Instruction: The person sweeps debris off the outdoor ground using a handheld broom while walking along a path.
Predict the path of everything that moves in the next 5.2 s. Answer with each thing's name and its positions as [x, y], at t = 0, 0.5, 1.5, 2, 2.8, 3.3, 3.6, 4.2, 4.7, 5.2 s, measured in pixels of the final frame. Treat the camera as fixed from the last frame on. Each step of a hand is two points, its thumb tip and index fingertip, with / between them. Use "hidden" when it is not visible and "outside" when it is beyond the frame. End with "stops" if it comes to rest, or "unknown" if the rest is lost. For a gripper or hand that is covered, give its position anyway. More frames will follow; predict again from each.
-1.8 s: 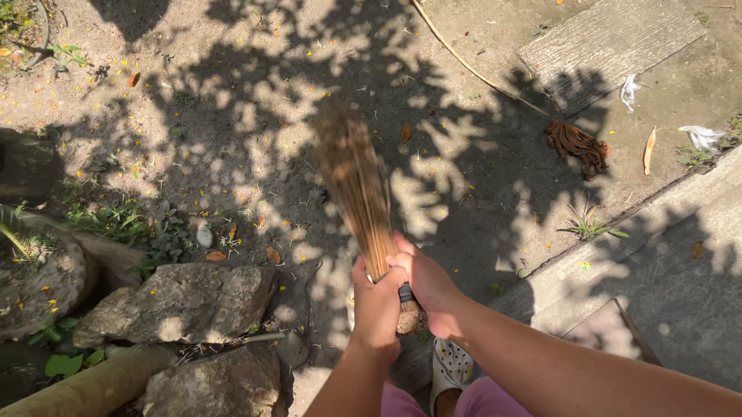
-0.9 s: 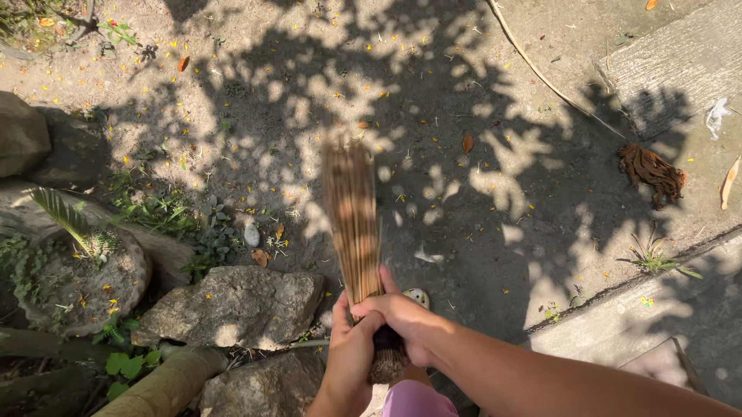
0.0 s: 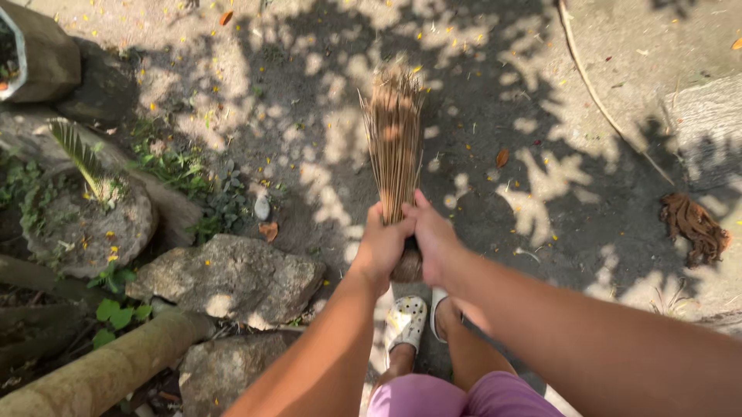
stick broom: [395, 162] [394, 170] [322, 131] [336, 96] [358, 120] [436, 159] [560, 91] [456, 136] [379, 17] [252, 88]
left hand: [415, 217]/[400, 200] [407, 251]/[380, 225] [342, 169]/[326, 162] [366, 133]/[344, 131] [413, 177]/[362, 159] [510, 193]/[446, 188] [603, 139]/[549, 132] [492, 152]/[463, 162] [442, 25]/[415, 43] [279, 68]/[279, 97]
right hand: [409, 208]/[418, 195] [402, 228]/[405, 211] [341, 159]/[344, 153] [361, 128]/[353, 131] [388, 173]/[388, 175] [475, 183]/[469, 172] [562, 140]/[565, 127] [469, 151]/[469, 143] [414, 30]/[407, 33] [270, 72]/[285, 79]

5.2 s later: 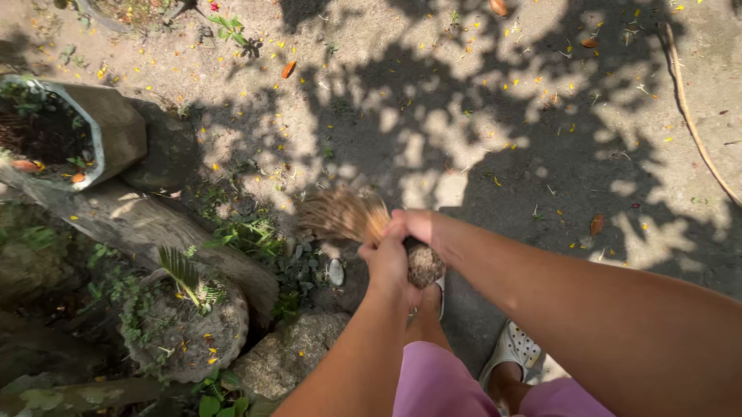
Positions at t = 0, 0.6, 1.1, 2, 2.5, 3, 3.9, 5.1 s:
stick broom: [362, 225] [331, 208] [303, 191] [275, 101] [303, 52] [334, 38] outside outside
left hand: [405, 221]/[388, 229] [367, 194]/[350, 214] [355, 173]/[329, 204] [301, 135]/[290, 136] [317, 104]/[310, 97] [393, 59]/[350, 79] [294, 11]/[274, 31] outside
right hand: [384, 211]/[384, 197] [360, 205]/[358, 211] [347, 186]/[343, 183] [293, 131]/[303, 124] [301, 98]/[309, 94] [368, 46]/[361, 64] [282, 7]/[301, 9] outside

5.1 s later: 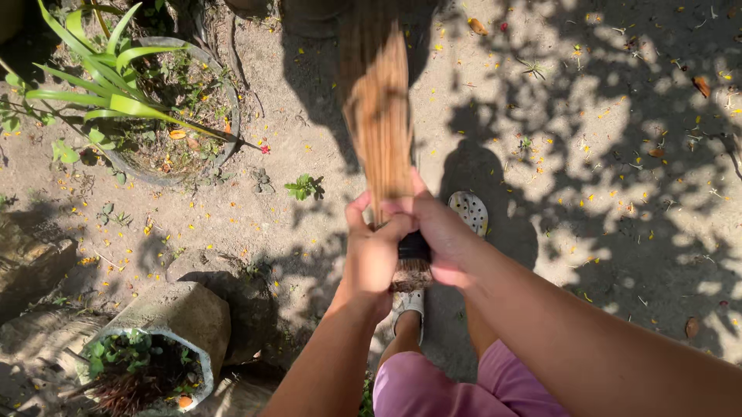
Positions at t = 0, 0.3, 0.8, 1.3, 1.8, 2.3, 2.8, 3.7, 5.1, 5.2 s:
stick broom: [385, 145] [421, 86] [433, 43] [544, 48] [565, 123] outside [694, 29] [710, 13] [735, 288] [728, 277]
left hand: [411, 217]/[375, 190] [479, 103]/[454, 106] [484, 52]/[443, 66] [615, 71]/[546, 70] [651, 136]/[567, 152] outside [688, 12]/[652, 32] [644, 28]/[622, 17] [710, 277]/[675, 260] [726, 271]/[684, 263]
right hand: [390, 201]/[397, 170] [424, 119]/[406, 135] [453, 47]/[437, 67] [592, 61]/[571, 67] [616, 136]/[574, 144] outside outside outside/[663, 37] [734, 254]/[682, 258] [724, 251]/[692, 234]

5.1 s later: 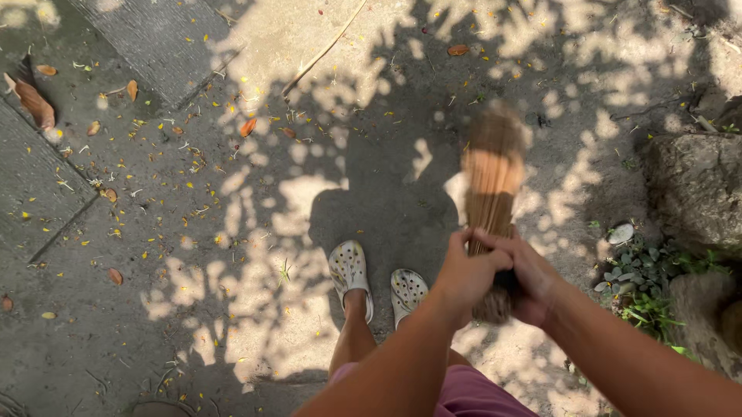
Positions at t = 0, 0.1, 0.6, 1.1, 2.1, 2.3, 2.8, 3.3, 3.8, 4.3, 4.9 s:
stick broom: [492, 203] [475, 195] [457, 168] [319, 122] [474, 47] [340, 56] [472, 15] outside outside outside outside
left hand: [506, 258]/[472, 233] [483, 222]/[467, 212] [459, 219]/[436, 196] [384, 188]/[340, 190] [481, 73]/[446, 90] [428, 76]/[378, 111] [475, 37]/[444, 62] outside/[455, 18] outside/[479, 11] outside/[417, 12] outside
right hand: [472, 234]/[470, 230] [456, 209]/[443, 222] [440, 206]/[454, 196] [355, 185]/[369, 157] [453, 74]/[451, 99] [412, 83]/[394, 73] [464, 39]/[482, 44] outside/[427, 25] outside/[495, 2] outside outside

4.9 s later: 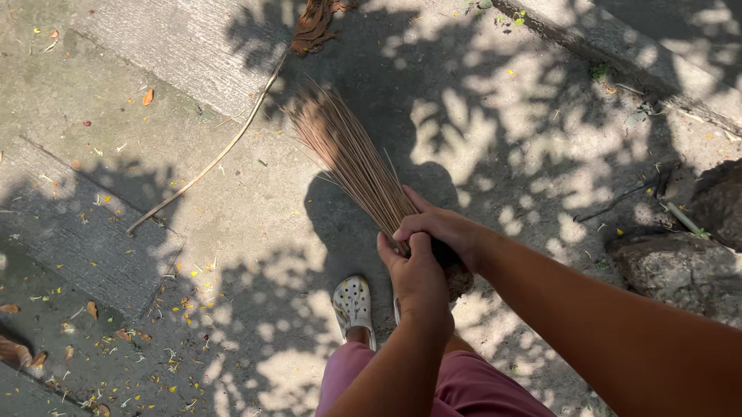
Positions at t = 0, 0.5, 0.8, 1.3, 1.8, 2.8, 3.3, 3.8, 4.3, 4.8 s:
stick broom: [371, 185] [347, 153] [401, 101] [298, 94] [198, 197] outside outside outside outside outside
orange-brown rag: [315, 24] [315, 24] [315, 24] [315, 24] [315, 24] [82, 80] [115, 119] stops
long thin stalk: [226, 151] [226, 151] [226, 151] [226, 151] [226, 151] [25, 165] [85, 265] stops
left hand: [418, 237]/[383, 237] [378, 196]/[365, 199] [430, 162]/[412, 160] [356, 147]/[342, 151] [219, 223]/[238, 226] outside outside/[288, 7] outside outside outside
right hand: [406, 232]/[414, 194] [358, 186]/[361, 199] [419, 159]/[425, 136] [344, 133]/[343, 104] [224, 227]/[245, 189] outside outside outside outside outside

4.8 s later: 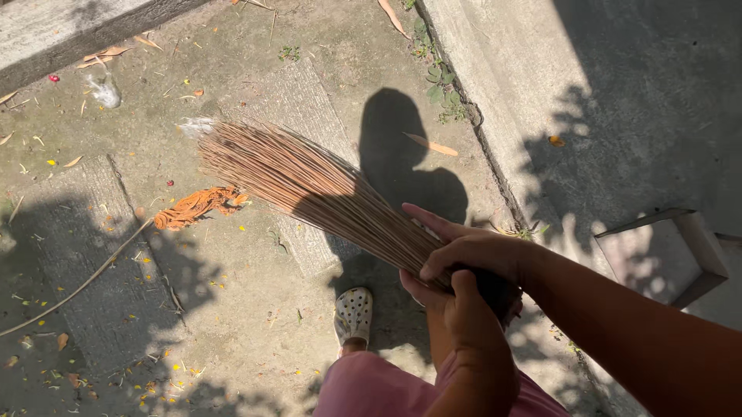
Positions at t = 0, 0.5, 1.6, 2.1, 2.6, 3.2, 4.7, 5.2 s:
stick broom: [348, 211] [368, 199] [303, 102] [239, 103] [284, 44] outside outside outside
crumpled white plastic scrap: [197, 127] [89, 133] [76, 144] stops
long tan dry leaf: [431, 144] [431, 144] [431, 144] outside outside hidden hidden hidden
left hand: [458, 272]/[404, 272] [519, 286]/[426, 278] [365, 127]/[333, 159] [300, 118]/[288, 136] [393, 35]/[379, 74] outside outside outside
right hand: [437, 270]/[413, 216] [453, 276]/[420, 214] [350, 150]/[330, 121] [315, 141]/[305, 119] [395, 50]/[356, 41] outside outside outside

